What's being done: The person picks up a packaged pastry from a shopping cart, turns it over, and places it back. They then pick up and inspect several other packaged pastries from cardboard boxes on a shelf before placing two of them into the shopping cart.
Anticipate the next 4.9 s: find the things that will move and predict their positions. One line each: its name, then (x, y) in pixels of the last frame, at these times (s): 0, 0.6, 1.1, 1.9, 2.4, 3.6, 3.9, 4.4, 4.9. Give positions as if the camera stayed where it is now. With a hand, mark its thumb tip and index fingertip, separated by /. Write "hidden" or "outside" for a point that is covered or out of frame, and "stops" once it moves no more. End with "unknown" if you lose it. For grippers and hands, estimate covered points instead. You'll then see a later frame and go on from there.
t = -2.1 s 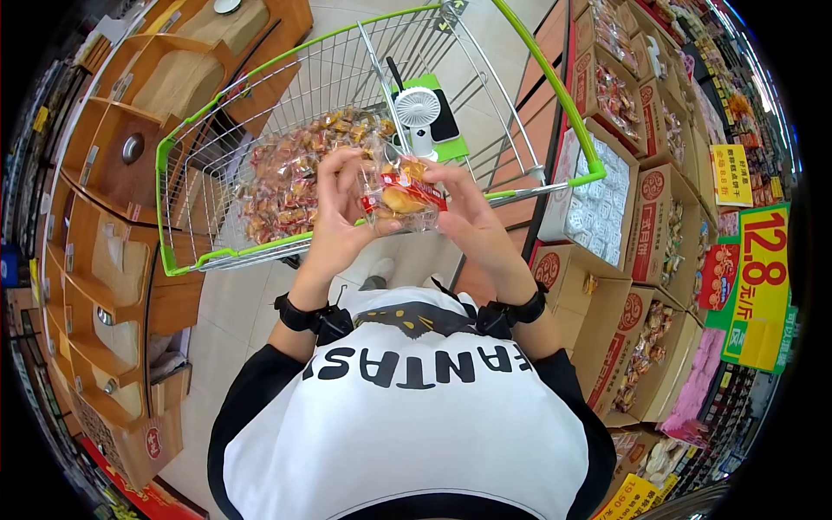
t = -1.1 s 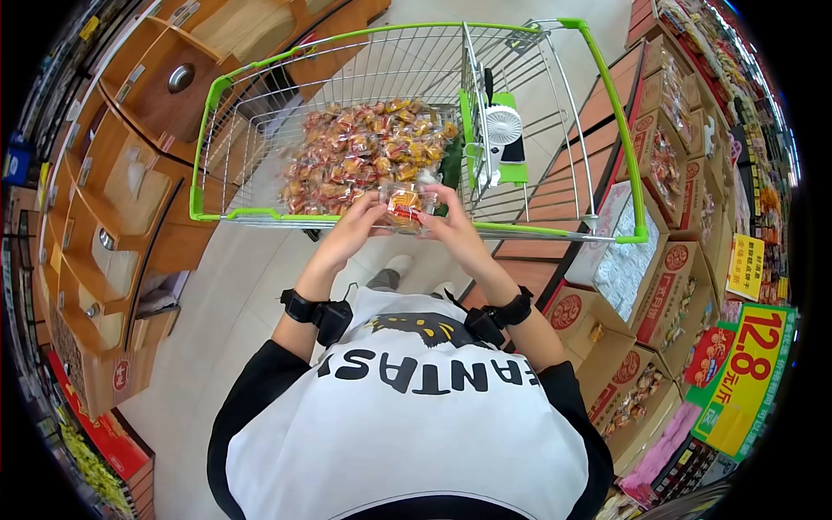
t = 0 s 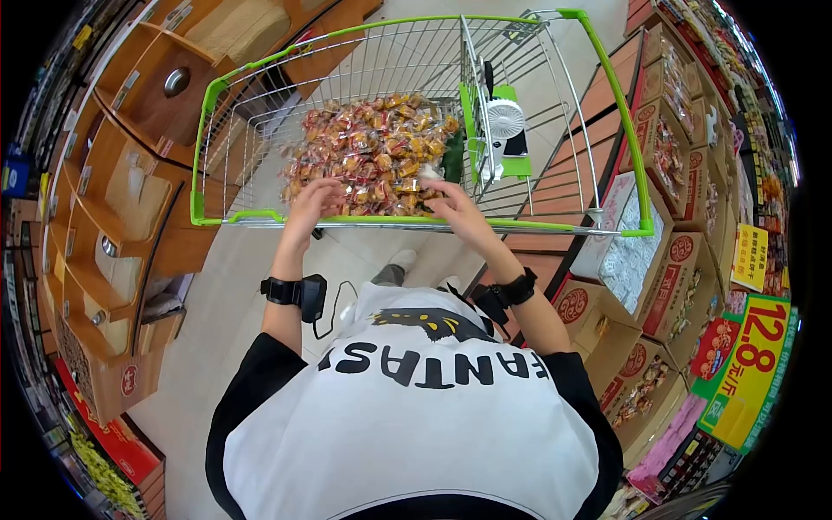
left hand: (327, 183)/(339, 179) (450, 189)/(460, 191) unknown
right hand: (432, 200)/(424, 181) (513, 233)/(506, 220) (575, 289)/(574, 275) (595, 392)/(598, 381) (602, 426)/(605, 418) (652, 429)/(652, 426) (653, 412)/(652, 411) (660, 388)/(664, 391) (663, 365)/(667, 375)

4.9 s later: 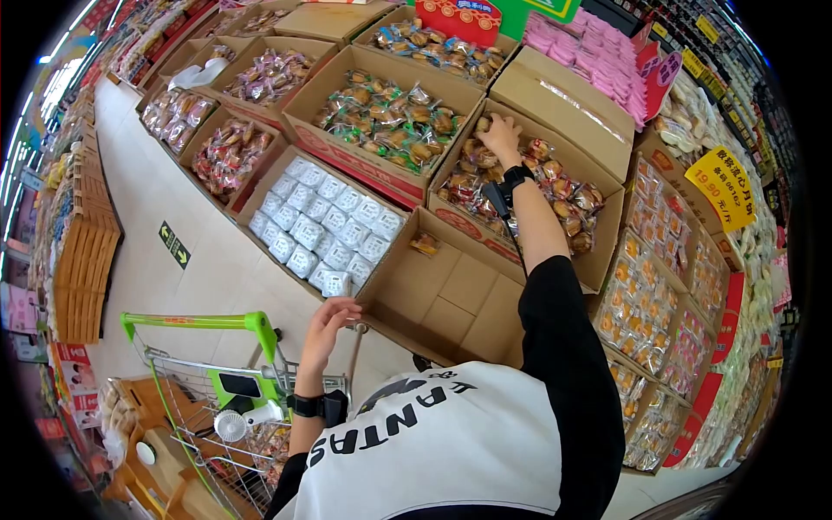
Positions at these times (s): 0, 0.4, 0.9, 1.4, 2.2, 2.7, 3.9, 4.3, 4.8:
pastry in clear and red wrapper: (484, 125) (485, 125) (492, 121) (505, 123) (347, 321) (327, 349) (331, 358) (333, 361) (329, 351)
pastry in clear and red wrapper: hidden hidden hidden (516, 126) (366, 303) (349, 319) (341, 343) (342, 341) (353, 347)
left hand: (344, 308)/(353, 298) (341, 309)/(349, 298) (343, 308)/(351, 299) (358, 303)/(369, 295) (321, 301)/(354, 292) (300, 339)/(332, 312) (301, 344)/(320, 317) (306, 349)/(326, 317) (339, 357)/(328, 319)
right hand: (475, 129)/(493, 111) (475, 128)/(494, 117) (482, 126)/(495, 112) (507, 136)/(518, 116) (376, 326)/(344, 313) (360, 347)/(332, 320) (366, 362)/(369, 369) (377, 347)/(371, 353) (363, 357)/(355, 304)

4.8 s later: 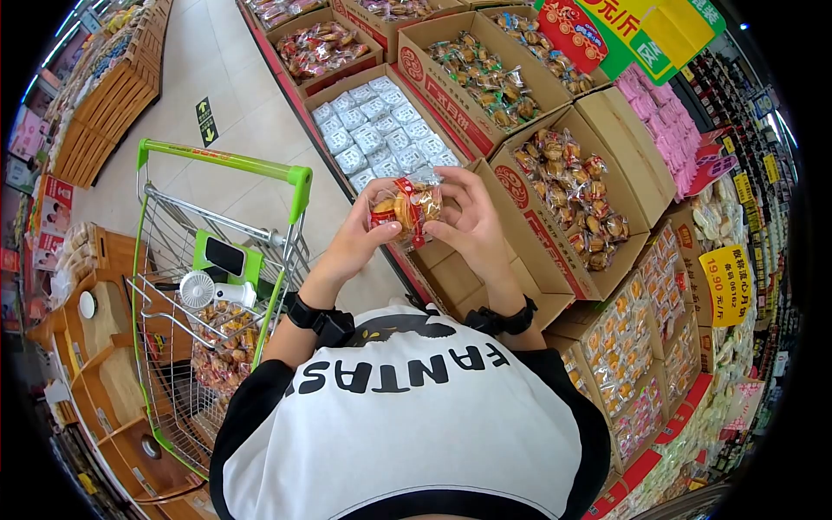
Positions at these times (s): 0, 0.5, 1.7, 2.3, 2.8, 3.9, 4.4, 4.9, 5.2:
pastry in clear and red wrapper: (387, 211) (367, 201) (340, 247) (253, 323) (211, 367) (204, 390) (207, 402) (222, 411) (221, 411)
pastry in clear and red wrapper: (422, 208) (411, 220) (371, 232) (273, 308) (235, 342) (206, 384) (205, 395) (222, 401) (218, 406)
left hand: (398, 218)/(400, 182) (348, 183)/(356, 160) (322, 244)/(326, 219) (234, 327)/(233, 307) (201, 372)/(196, 367) (196, 394)/(190, 391) (200, 405)/(194, 395) (211, 413)/(210, 403) (212, 417)/(212, 411)
right hand: (429, 221)/(445, 170) (414, 231)/(428, 179) (374, 240)/(382, 195) (282, 308)/(268, 263) (235, 345)/(222, 308) (206, 386)/(195, 362) (205, 398)/(199, 381) (215, 400)/(216, 391) (210, 408)/(213, 398)

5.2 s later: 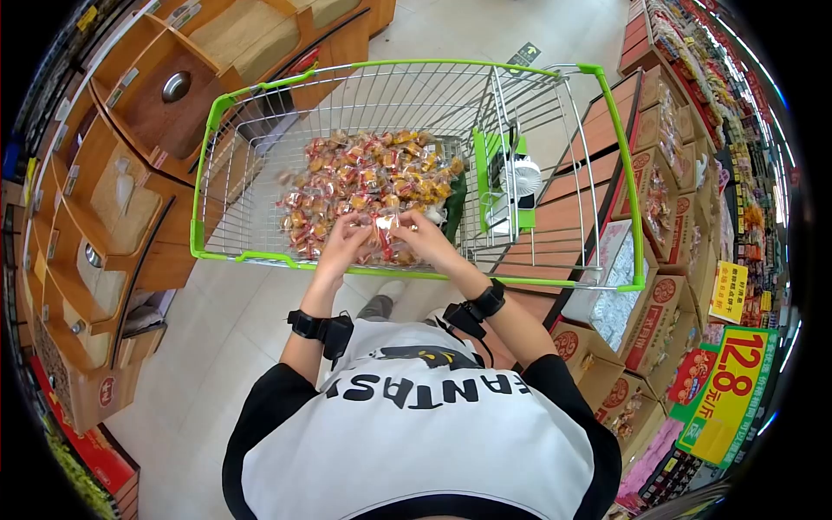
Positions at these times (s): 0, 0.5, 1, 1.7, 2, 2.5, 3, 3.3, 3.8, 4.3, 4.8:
left hand: (368, 226)/(361, 214) (348, 192)/(340, 177) (459, 241)/(462, 244) (561, 380)/(560, 380) (579, 405)/(576, 406) (597, 402)/(592, 404) (611, 400)/(607, 404) (621, 401)/(617, 405) (636, 413)/(634, 417) (627, 420)/(625, 422) (612, 412)/(612, 406)
right hand: (390, 226)/(393, 219) (399, 223)/(395, 204) (485, 299)/(476, 285) (574, 446)/(574, 436) (578, 462)/(580, 452) (588, 465)/(590, 455) (605, 475)/(608, 468) (610, 481)/(612, 476) (606, 477)/(607, 472) (589, 483)/(591, 479) (591, 477)/(592, 473)

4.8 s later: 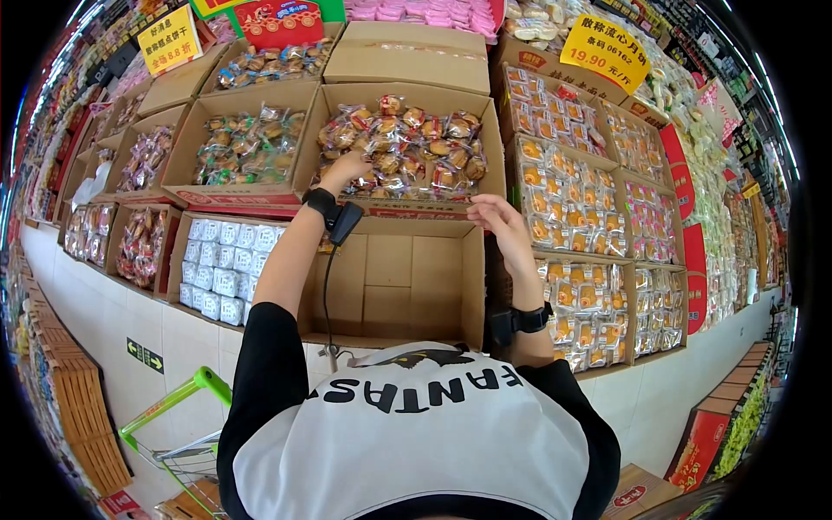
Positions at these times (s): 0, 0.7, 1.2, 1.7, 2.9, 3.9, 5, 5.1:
left hand: (370, 162)/(361, 163) (368, 169)/(359, 169) (374, 174)/(361, 169) (364, 163)/(361, 173) (361, 164)/(366, 167) (405, 177)/(429, 180) (371, 184)/(370, 187) (369, 186)/(372, 186)
right hand: (484, 204)/(475, 197) (485, 213)/(476, 207) (482, 219)/(471, 213) (474, 222)/(463, 217) (464, 223)/(453, 218) (466, 215)/(460, 200) (469, 222)/(471, 220) (466, 224)/(468, 222)

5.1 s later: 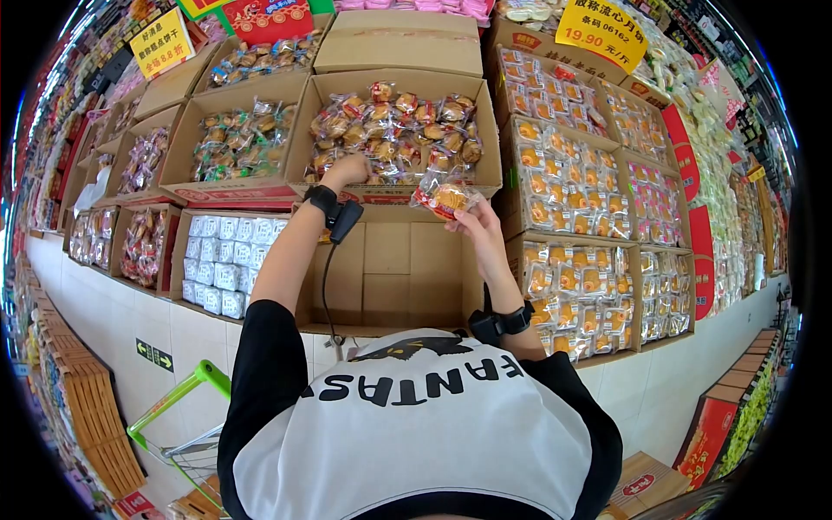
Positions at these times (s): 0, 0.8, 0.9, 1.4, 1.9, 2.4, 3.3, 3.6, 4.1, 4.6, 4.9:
pastry in clear and red wrapper: (447, 198) (442, 205) (442, 206) (444, 207) (444, 214) (426, 234) (360, 313) (334, 348) (339, 383) (366, 396) (364, 405)
pastry in clear and red wrapper: hidden hidden hidden (390, 162) (381, 136) (407, 231) (341, 324) (321, 362) (333, 397) (360, 412) (361, 422)
left hand: (363, 174)/(366, 174) (376, 178)/(383, 171) (381, 178)/(386, 171) (382, 177)/(377, 173) (367, 136)/(364, 134) (381, 241)/(385, 239) (320, 331)/(323, 331) (306, 372)/(306, 372) (317, 413)/(315, 413) (337, 428)/(341, 429) (349, 441)/(335, 441)
right hand: (458, 206)/(460, 204) (454, 214)/(453, 204) (453, 214)/(453, 205) (454, 215)/(454, 206) (454, 218)/(457, 216) (443, 225)/(432, 209) (371, 297)/(361, 283) (339, 332)/(328, 318) (340, 386)/(328, 362) (368, 403)/(353, 377) (366, 404)/(352, 384)

